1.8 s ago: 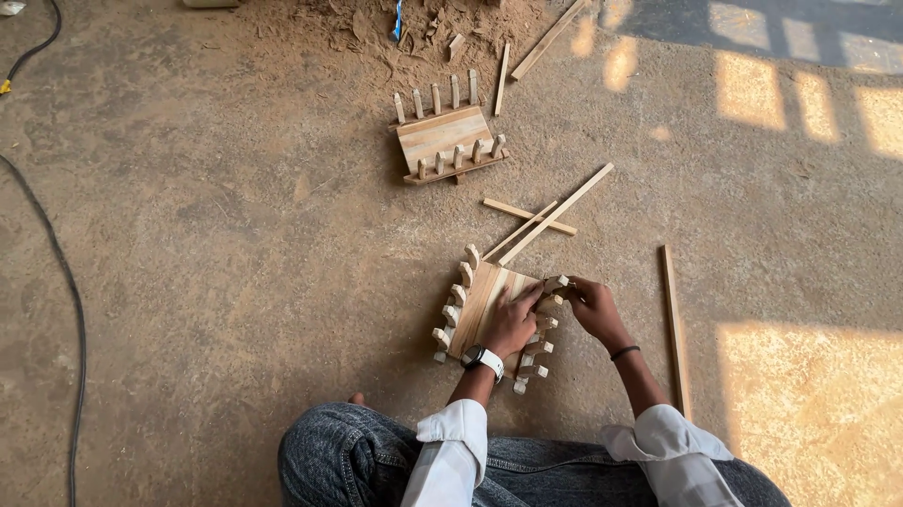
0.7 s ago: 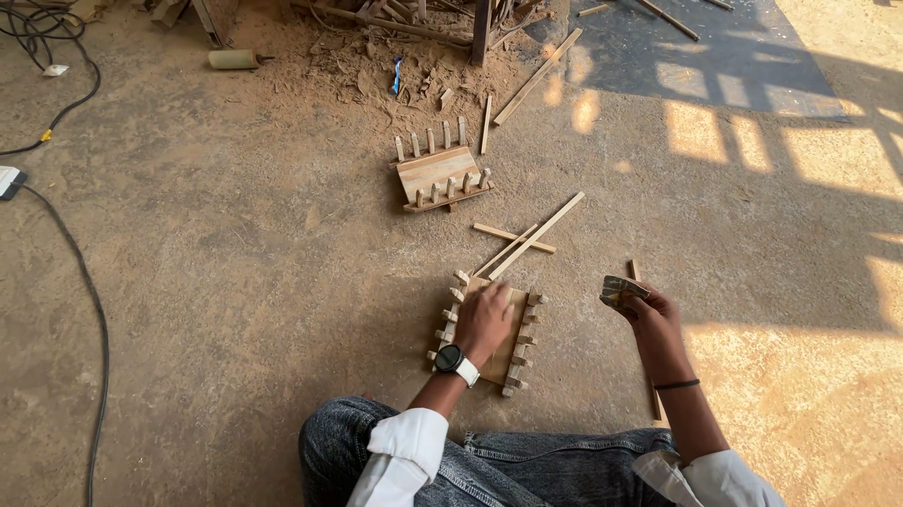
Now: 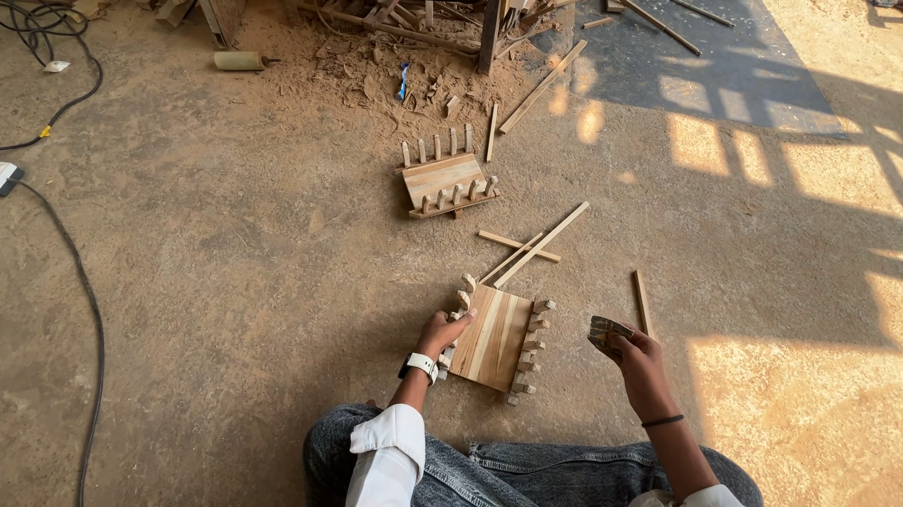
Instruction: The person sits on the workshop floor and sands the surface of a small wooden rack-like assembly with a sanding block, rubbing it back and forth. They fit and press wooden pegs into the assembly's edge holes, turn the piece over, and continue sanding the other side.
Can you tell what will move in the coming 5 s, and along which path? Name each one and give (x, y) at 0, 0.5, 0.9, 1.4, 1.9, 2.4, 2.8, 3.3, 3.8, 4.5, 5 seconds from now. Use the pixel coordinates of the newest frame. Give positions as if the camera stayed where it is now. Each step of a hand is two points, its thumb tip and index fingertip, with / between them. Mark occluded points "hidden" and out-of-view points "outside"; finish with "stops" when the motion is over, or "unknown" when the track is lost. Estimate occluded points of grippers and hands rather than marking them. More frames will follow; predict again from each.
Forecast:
small wooden rack with peg sides: (494, 338) (506, 308) (512, 329) (511, 330) stops
folded piece of sandpaper: (608, 335) (608, 330) (537, 358) (522, 364) (532, 348) (521, 339) (507, 352) (500, 342) (505, 350) (507, 361) (513, 356)
left hand: (476, 313)/(462, 334) (481, 312)/(461, 318) (498, 337)/(465, 341) (498, 332)/(459, 342) (482, 322)/(454, 330) (476, 331)/(455, 339) stops
right hand: (615, 333)/(606, 325) (614, 331)/(606, 317) (540, 366)/(528, 347) (532, 378)/(514, 353) (523, 350)/(522, 335) (526, 342)/(521, 340) (504, 373)/(507, 358) (501, 373)/(497, 339) (507, 378)/(490, 346) (527, 387)/(496, 353) (532, 388)/(501, 352)

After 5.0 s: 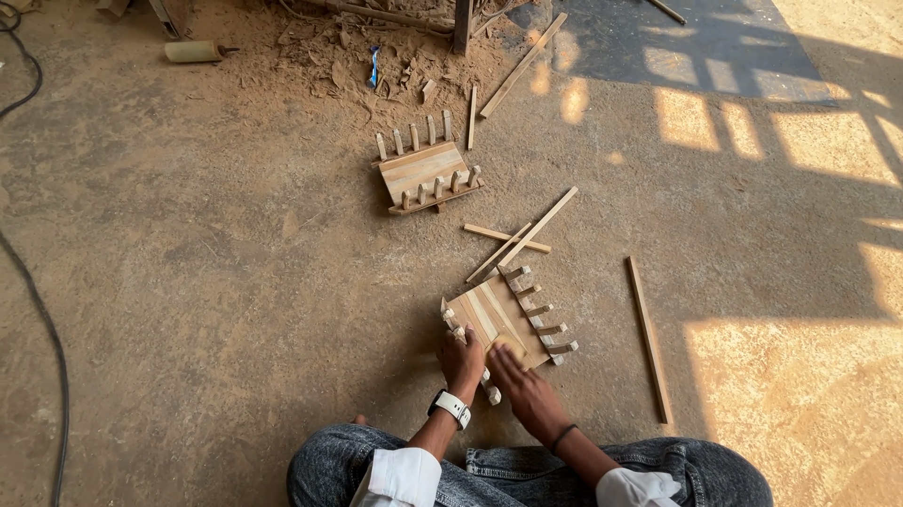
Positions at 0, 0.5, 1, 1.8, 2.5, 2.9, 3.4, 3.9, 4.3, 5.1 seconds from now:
folded piece of sandpaper: (506, 349) (520, 336) (518, 331) (498, 343) (495, 343) (494, 345) (489, 349) (490, 339) (498, 319) (490, 288)
left hand: (468, 322)/(445, 324) (469, 322)/(447, 326) (470, 323)/(449, 327) (472, 324)/(454, 325) (471, 342)/(461, 326) (480, 364)/(442, 323) (482, 364)/(445, 331) (483, 362)/(443, 326) (483, 363)/(454, 331) (474, 346)/(463, 329)
right hand: (528, 381)/(495, 346) (537, 380)/(505, 339) (535, 374)/(501, 338) (516, 379)/(484, 351) (514, 379)/(485, 348) (508, 385)/(484, 352) (518, 379)/(486, 347) (498, 373)/(480, 337) (500, 359)/(486, 322) (483, 333)/(471, 296)

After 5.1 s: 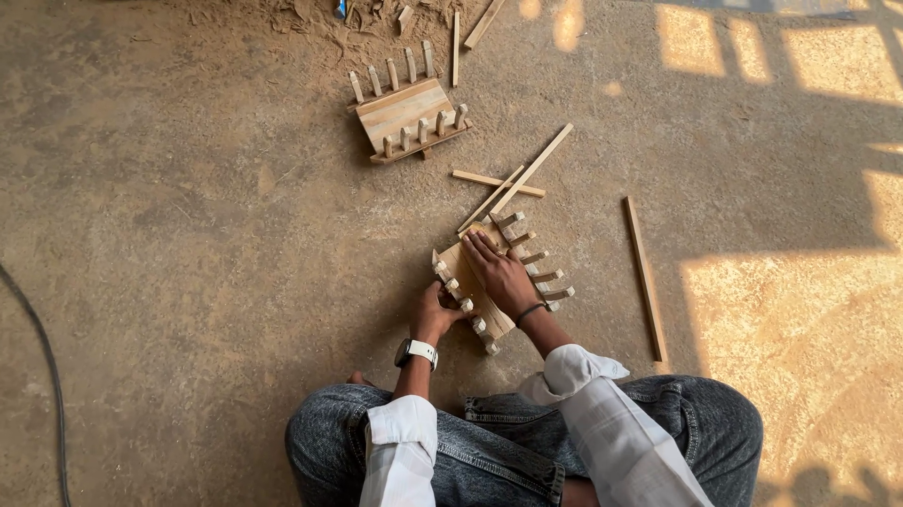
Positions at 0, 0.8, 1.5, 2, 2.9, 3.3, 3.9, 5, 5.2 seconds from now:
folded piece of sandpaper: (483, 237) (488, 251) (492, 236) (510, 294) (507, 321) (522, 304) (536, 304) (517, 308) (505, 316)
left hand: (469, 296)/(457, 280) (481, 303)/(444, 269) (472, 302)/(438, 267) (482, 308)/(444, 275) (483, 309)/(439, 274) (483, 309)/(437, 274) (480, 312)/(444, 283) stops
right hand: (477, 282)/(464, 246) (493, 276)/(472, 243) (493, 261)/(481, 222) (535, 329)/(502, 298) (540, 352)/(497, 322) (546, 338)/(509, 306) (548, 348)/(530, 300) (542, 339)/(503, 305) (532, 336)/(493, 304)

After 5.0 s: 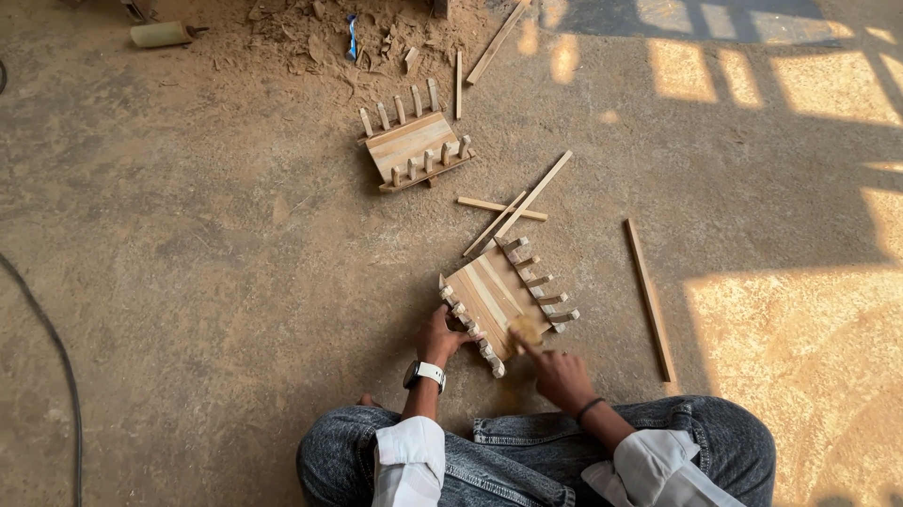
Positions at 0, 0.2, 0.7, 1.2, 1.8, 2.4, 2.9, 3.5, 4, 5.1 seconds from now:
folded piece of sandpaper: (525, 331) (512, 339) (531, 314) (519, 334) (519, 319) (514, 330) (511, 332) (506, 327) stops
left hand: (485, 335)/(443, 302) (483, 332)/(448, 306) (485, 334)/(450, 304) (481, 339)/(439, 307) (500, 322)/(460, 287) (499, 325)/(458, 290) (489, 326)/(453, 295) (488, 329)/(443, 299) stops
right hand: (551, 362)/(511, 329) (541, 359)/(500, 327) (537, 353)/(519, 317) (543, 370)/(511, 329) (531, 341)/(508, 312) (524, 339)/(507, 319) (515, 349)/(494, 329) (513, 345)/(500, 315) (507, 345)/(509, 303) (498, 344)/(496, 307)

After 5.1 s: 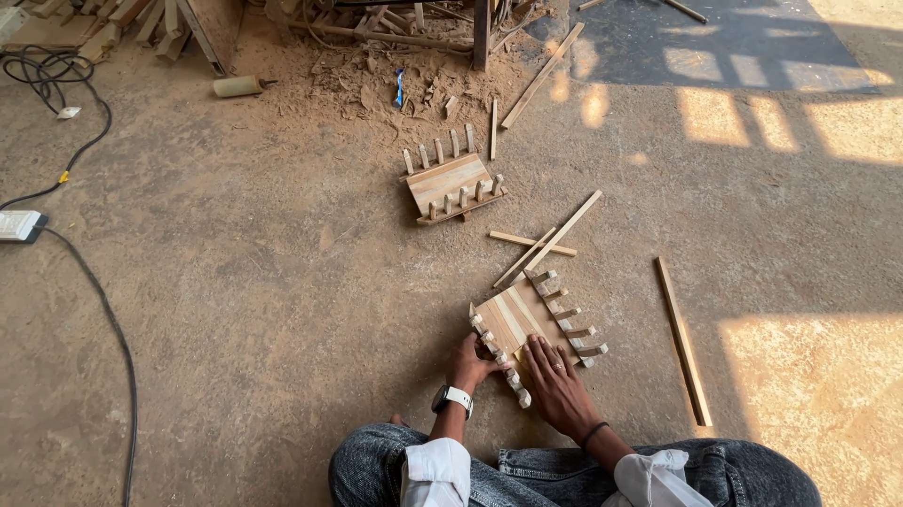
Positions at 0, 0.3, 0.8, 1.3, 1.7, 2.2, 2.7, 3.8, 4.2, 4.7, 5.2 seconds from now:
folded piece of sandpaper: (533, 355) (538, 347) (530, 356) (533, 350) (534, 350) (538, 352) (511, 307) (546, 362) (559, 363) stops
left hand: (511, 363)/(472, 330) (516, 363)/(473, 328) (517, 362)/(472, 324) (517, 363)/(472, 327) (517, 361)/(474, 326) (516, 362)/(472, 326) (501, 344)/(480, 323) (513, 365)/(472, 330) stops
right hand: (525, 378)/(524, 340) (528, 372)/(532, 333) (524, 379)/(519, 341) (526, 376)/(526, 336) (525, 375)/(525, 337) (528, 380)/(530, 338) (500, 339)/(505, 297) (544, 394)/(539, 355) (550, 400)/(557, 352) (539, 403)/(547, 355) (546, 397)/(553, 352)

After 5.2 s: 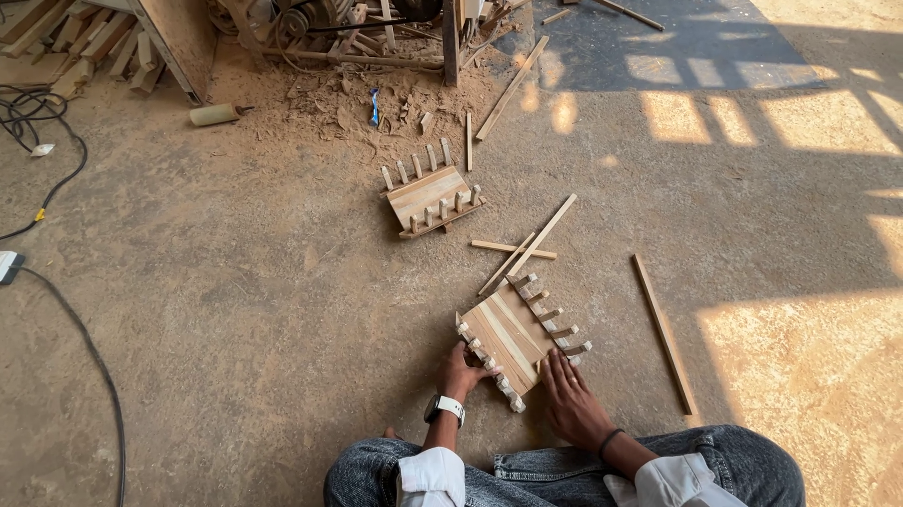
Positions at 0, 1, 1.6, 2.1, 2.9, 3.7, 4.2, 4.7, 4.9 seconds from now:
small wooden rack with peg sides: (514, 335) (505, 339) (500, 343) (507, 340) (536, 333) (541, 331) (542, 332) (533, 338) (524, 341)
folded piece of sandpaper: (549, 366) (527, 382) (517, 382) (532, 357) (501, 327) (497, 312) (508, 320) (517, 333) (530, 380)
left hand: (506, 369)/(464, 339) (500, 374)/(458, 340) (493, 379)/(452, 347) (497, 381)/(452, 348) (515, 366)/(484, 339) (516, 366)/(492, 348) (521, 365)/(494, 351) (511, 369)/(481, 347) (507, 374)/(479, 347)
right hand: (539, 399)/(542, 354) (531, 426)/(522, 377) (525, 412)/(509, 372) (536, 399)/(523, 359) (513, 360)/(490, 325) (514, 341)/(487, 313) (523, 337)/(495, 309) (544, 362)/(516, 325) (559, 408)/(520, 371)

